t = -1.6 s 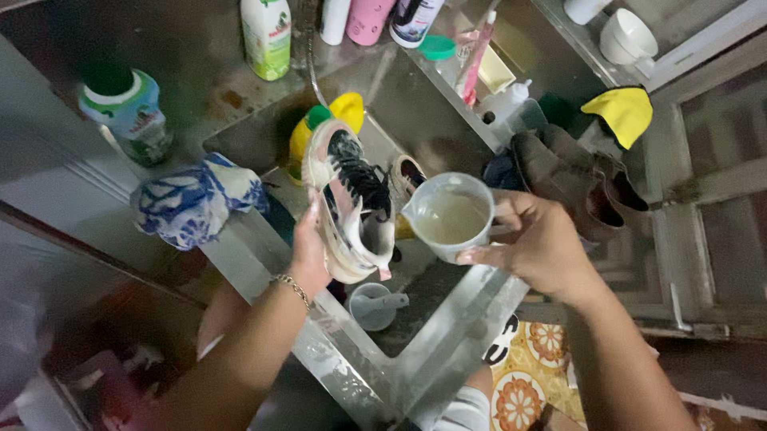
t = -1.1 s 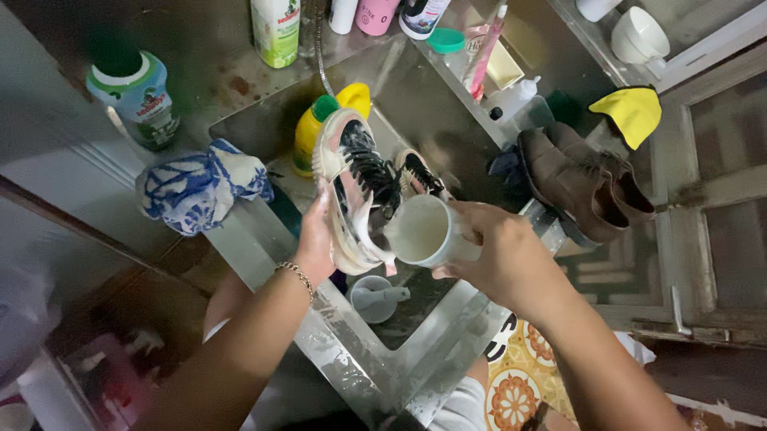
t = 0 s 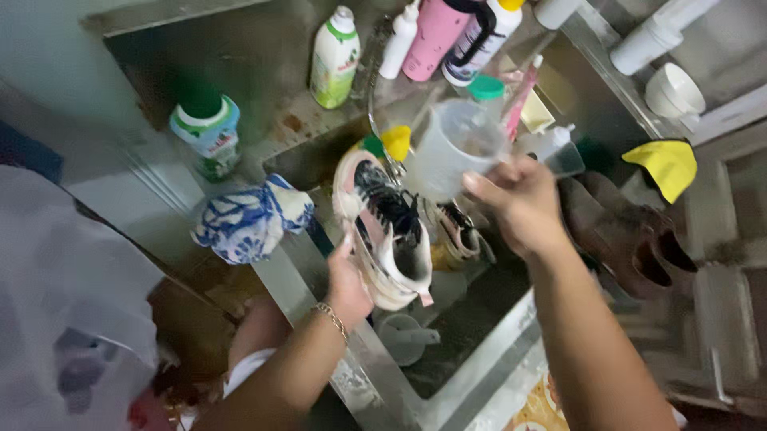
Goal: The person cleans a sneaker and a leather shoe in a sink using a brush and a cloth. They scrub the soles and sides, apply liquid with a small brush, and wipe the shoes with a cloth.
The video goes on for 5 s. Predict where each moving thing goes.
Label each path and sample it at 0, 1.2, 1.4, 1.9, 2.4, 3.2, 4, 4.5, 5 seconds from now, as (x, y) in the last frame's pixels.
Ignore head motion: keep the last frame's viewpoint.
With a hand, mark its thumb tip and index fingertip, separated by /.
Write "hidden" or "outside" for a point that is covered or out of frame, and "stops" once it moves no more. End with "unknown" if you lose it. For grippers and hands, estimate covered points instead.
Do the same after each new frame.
pink, white and black sneaker: (383, 230) (370, 233) (367, 233) (380, 235) (352, 214) (334, 179) (344, 168) (364, 175) (377, 190)
clear plastic measuring jug: (455, 150) (284, 116) stops
thin blue paintbrush: hidden hidden hidden hidden (391, 220) (391, 220) (391, 212) (465, 191) (456, 251)
left hand: (348, 228)/(379, 222) (333, 244)/(353, 224) (328, 243)/(352, 223) (349, 242)/(363, 238) (312, 215)/(337, 202) (298, 176)/(323, 158) (310, 168)/(333, 156) (328, 180)/(355, 174) (347, 189)/(366, 188)
right hand: (470, 182)/(513, 188) (446, 214)/(442, 210) (430, 266)/(426, 260) (438, 328)/(418, 294) (449, 274)/(446, 257) (376, 291)/(374, 284) (401, 221)/(399, 232) (446, 191)/(448, 179) (423, 251)/(427, 253)

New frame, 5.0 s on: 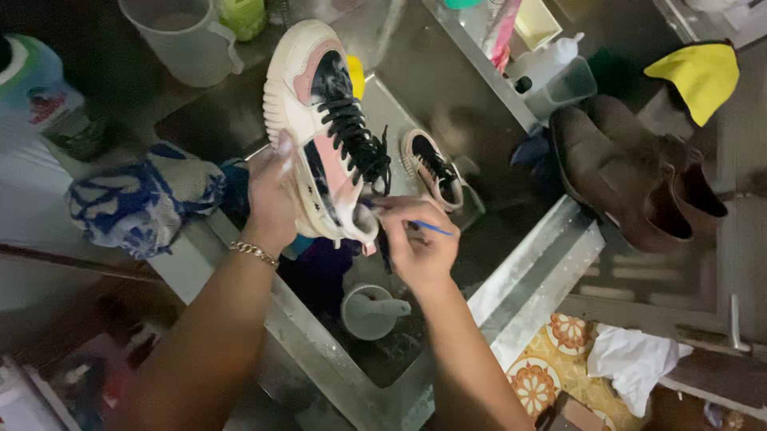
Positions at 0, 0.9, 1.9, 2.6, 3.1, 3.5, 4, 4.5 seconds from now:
pink, white and black sneaker: (326, 134) (326, 139) (324, 149) (321, 149) (312, 147) (325, 150) (316, 151) (318, 153)
thin blue paintbrush: (413, 221) (423, 228) (435, 225) (442, 216) (439, 222) (419, 225) (443, 218) (428, 232)
left hand: (281, 137)/(313, 132) (287, 144)/(311, 140) (283, 142)/(310, 139) (272, 155)/(308, 151) (261, 146)/(302, 128) (282, 148)/(310, 152) (268, 150)/(304, 128) (273, 144)/(298, 128)
right hand: (386, 212)/(389, 216) (404, 220)/(411, 231) (411, 214)/(417, 224) (430, 210)/(452, 213) (425, 216)/(447, 220) (395, 220)/(407, 226) (435, 209)/(456, 217) (414, 226)/(427, 231)

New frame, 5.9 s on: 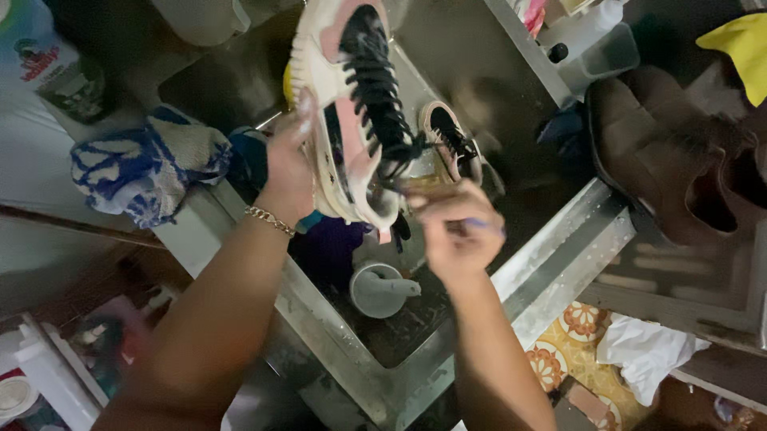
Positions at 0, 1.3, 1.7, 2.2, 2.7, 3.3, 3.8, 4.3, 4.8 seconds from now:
pink, white and black sneaker: (350, 117) (378, 128) (383, 133) (381, 129) (363, 117) (360, 116) (367, 118) (361, 120) (373, 120)
thin blue paintbrush: (443, 210) (440, 207) (465, 195) (466, 207) (477, 201) (480, 200) (462, 202) (475, 204) (451, 209)
left hand: (303, 95)/(341, 84) (337, 111)/(364, 106) (345, 118)/(369, 114) (339, 117)/(364, 112) (319, 97)/(352, 96) (313, 105)/(352, 92) (320, 112)/(353, 113) (313, 108)/(347, 96) (331, 108)/(361, 104)
right hand: (419, 200)/(424, 214) (410, 203)/(426, 212) (459, 190)/(481, 200) (446, 200)/(457, 207) (464, 193)/(487, 203) (469, 191)/(492, 200) (451, 194)/(471, 202) (463, 195)/(487, 201) (428, 204)/(435, 211)

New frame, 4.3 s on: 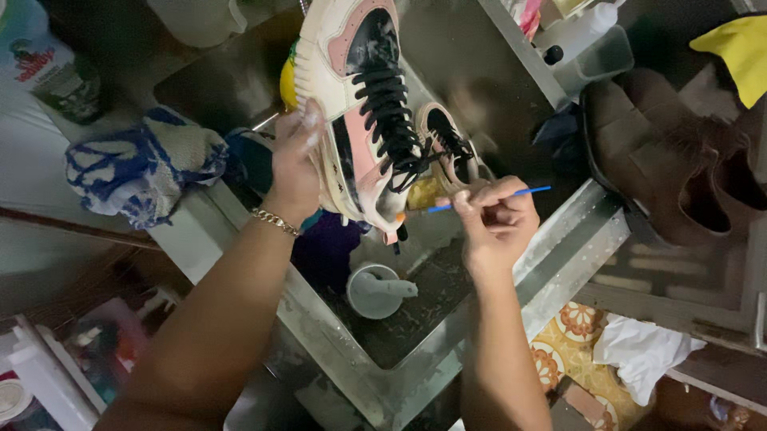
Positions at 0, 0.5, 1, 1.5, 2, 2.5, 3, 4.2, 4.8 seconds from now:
pink, white and black sneaker: (357, 117) (368, 117) (368, 119) (364, 121) (442, 131) (405, 79) (387, 98) stops
thin blue paintbrush: (472, 202) (447, 207) (474, 205) hidden hidden hidden hidden hidden hidden
left hand: (309, 106)/(343, 94) (326, 106)/(357, 102) (327, 99)/(359, 97) (318, 105)/(358, 98) (364, 96)/(374, 94) (335, 79)/(339, 84) (338, 87)/(340, 81) (384, 116)/(398, 122) (369, 126)/(369, 129)
right hand: (460, 193)/(484, 199) (424, 202)/(432, 209) (462, 200)/(473, 210) (440, 173)/(449, 147) (450, 132)/(437, 135) (421, 82)/(433, 81) outside (390, 128)/(372, 133) (584, 163)/(604, 149)

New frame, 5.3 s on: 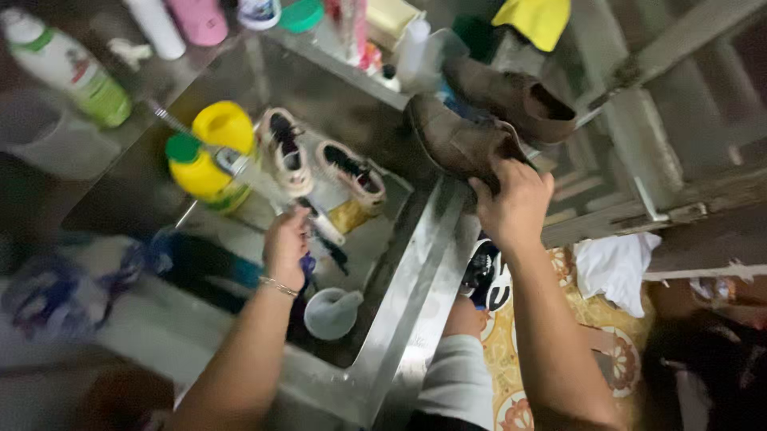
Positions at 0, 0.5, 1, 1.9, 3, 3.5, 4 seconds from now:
brown leather shoe: (470, 146) (247, 281) (209, 384) outside outside outside outside
white scrub brush: (340, 306) hidden hidden (383, 334) (377, 357) (355, 420) outside
left hand: (303, 208)/(302, 218) (275, 393)/(201, 351) outside outside outside outside outside
right hand: (473, 184)/(494, 176) (294, 348)/(291, 351) (254, 305)/(253, 297) (390, 377)/(388, 339) (382, 381)/(388, 359) outside/(359, 412) outside

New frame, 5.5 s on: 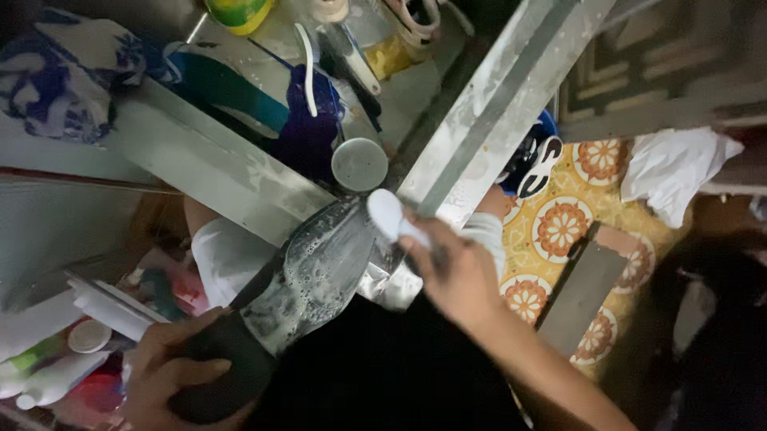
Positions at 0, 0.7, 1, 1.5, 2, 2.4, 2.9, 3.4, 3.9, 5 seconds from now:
brown leather shoe: (288, 305) (291, 307) (297, 305) (301, 306) (299, 312) (316, 298) (316, 292) (289, 204) (302, 10) (288, 103)
white scrub brush: (395, 220) (349, 258) (374, 238) (347, 278) (365, 258) (355, 256) (322, 308) (440, 159) (414, 172) (471, 130)
left hand: (256, 378)/(219, 366) (248, 380)/(243, 367) (258, 388)/(257, 373) (260, 383)/(258, 373) (277, 377)/(244, 367) (281, 379)/(281, 368) (301, 373)/(285, 358) (286, 275)/(241, 259) (305, 19)/outside (206, 126)/(183, 111)
right hand: (402, 242)/(410, 225) (370, 295)/(371, 257) (402, 270)/(395, 241) (375, 274)/(380, 244) (388, 298)/(390, 252) (375, 281)/(376, 245) (349, 336)/(337, 301) (441, 184)/(451, 153) (418, 201)/(435, 173) (459, 177)/(476, 134)

